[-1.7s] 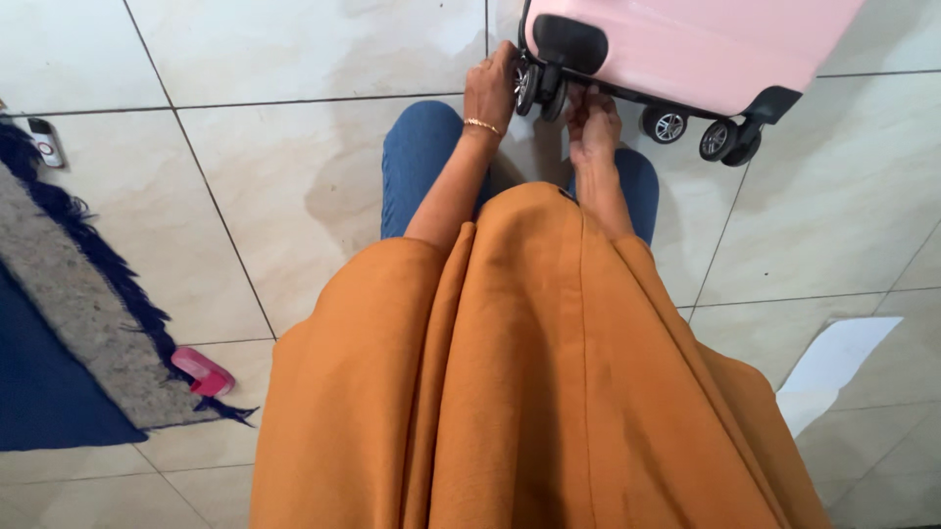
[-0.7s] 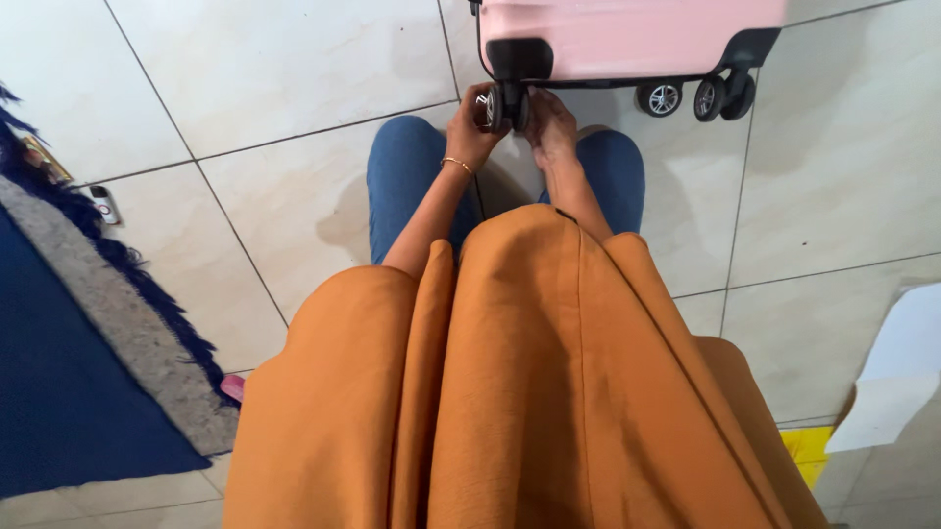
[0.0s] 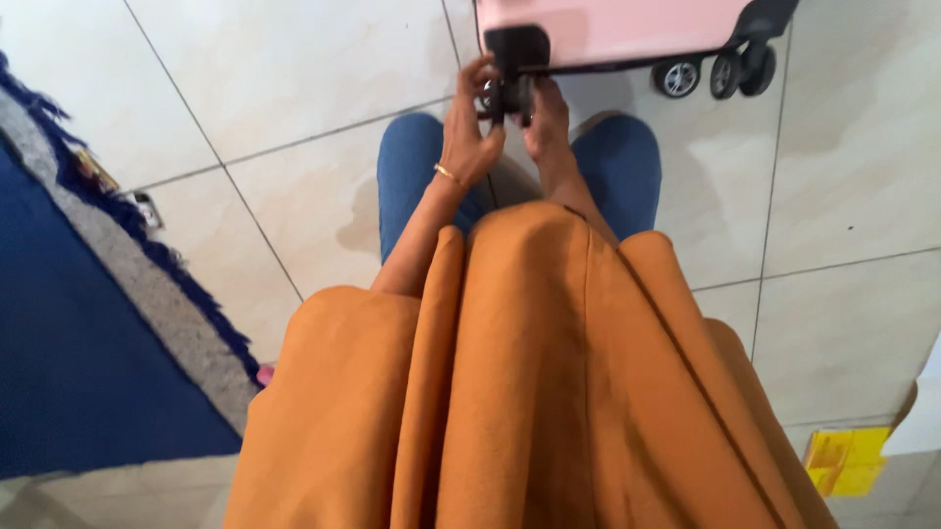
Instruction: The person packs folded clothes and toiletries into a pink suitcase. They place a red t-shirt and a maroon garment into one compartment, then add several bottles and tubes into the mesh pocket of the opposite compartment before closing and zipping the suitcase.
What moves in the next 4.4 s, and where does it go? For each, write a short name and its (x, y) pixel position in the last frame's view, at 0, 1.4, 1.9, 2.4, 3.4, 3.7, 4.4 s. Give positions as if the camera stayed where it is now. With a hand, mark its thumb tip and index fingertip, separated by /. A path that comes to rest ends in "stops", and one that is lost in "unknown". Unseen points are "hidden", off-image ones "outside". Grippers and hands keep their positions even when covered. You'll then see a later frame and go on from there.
pink wheeled suitcase: (632, 32) (615, 50) (615, 48) (605, 39) (608, 43) (596, 34) (610, 27)
left hand: (498, 126)/(489, 71) (461, 54)/(473, 46) (449, 48)/(460, 32) (436, 38)/(453, 32) (434, 28)/(439, 56) (447, 67)/(464, 64) (522, 49)/(522, 51)
right hand: (539, 82)/(529, 80) (480, 71)/(483, 54) (479, 62)/(476, 60) (478, 66)/(473, 66) (531, 84)/(532, 89) (521, 73)/(514, 64) (554, 61)/(552, 56)

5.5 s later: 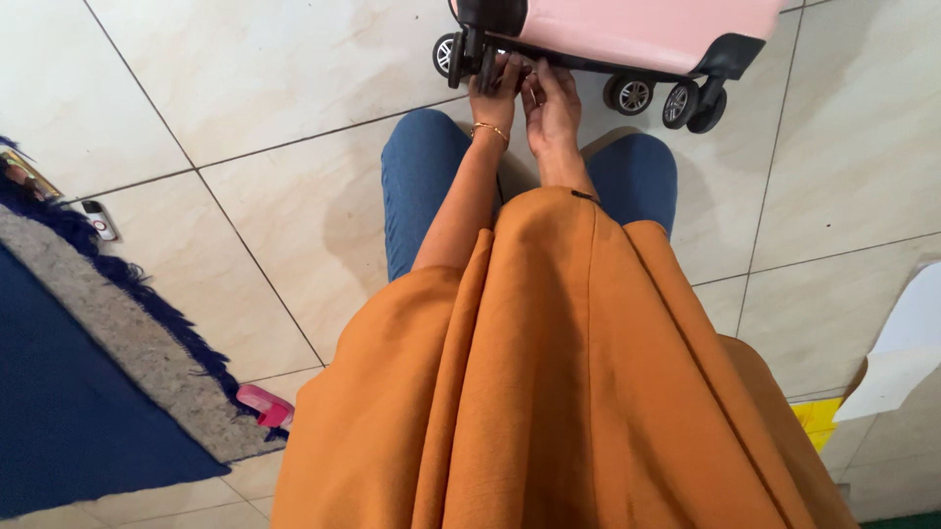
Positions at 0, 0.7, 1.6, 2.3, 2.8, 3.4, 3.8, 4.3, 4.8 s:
pink wheeled suitcase: (617, 35) (607, 37) (618, 40) (613, 38) (613, 43) (602, 43) (597, 41) (585, 44) (569, 43)
left hand: (518, 59)/(521, 59) (492, 76)/(482, 71) (500, 75)/(488, 71) (513, 95)/(510, 80) (509, 71)/(507, 75) (502, 66)/(493, 66) (506, 71)/(503, 62) (561, 81)/(556, 80) (552, 63)/(541, 72)
right hand: (548, 64)/(551, 66) (541, 63)/(544, 69) (535, 69)/(538, 68) (530, 84)/(535, 68) (530, 83)/(535, 75) (597, 96)/(602, 103) (589, 88)/(586, 89) (579, 93)/(571, 90) (566, 107)/(559, 98)

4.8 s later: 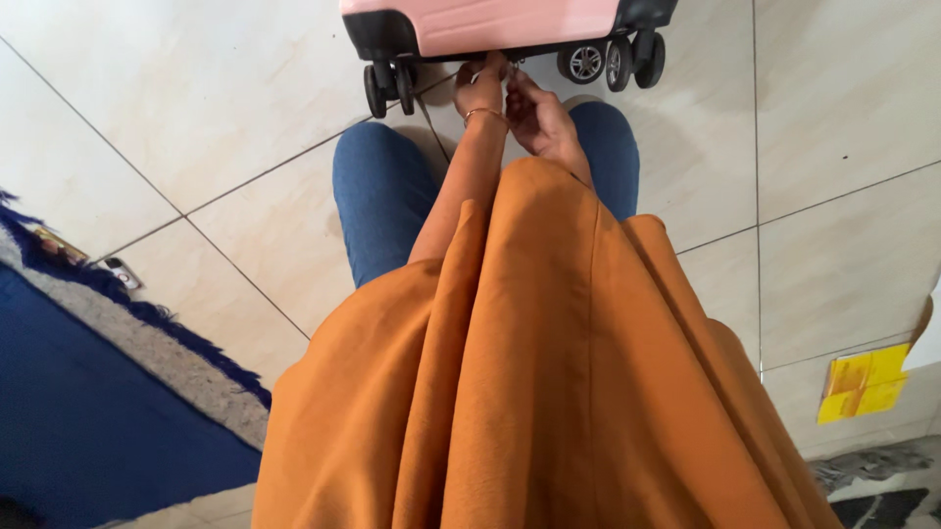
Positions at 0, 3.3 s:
pink wheeled suitcase: (507, 26) outside
left hand: (497, 50)/(491, 61) outside
right hand: (515, 92)/(508, 84) outside

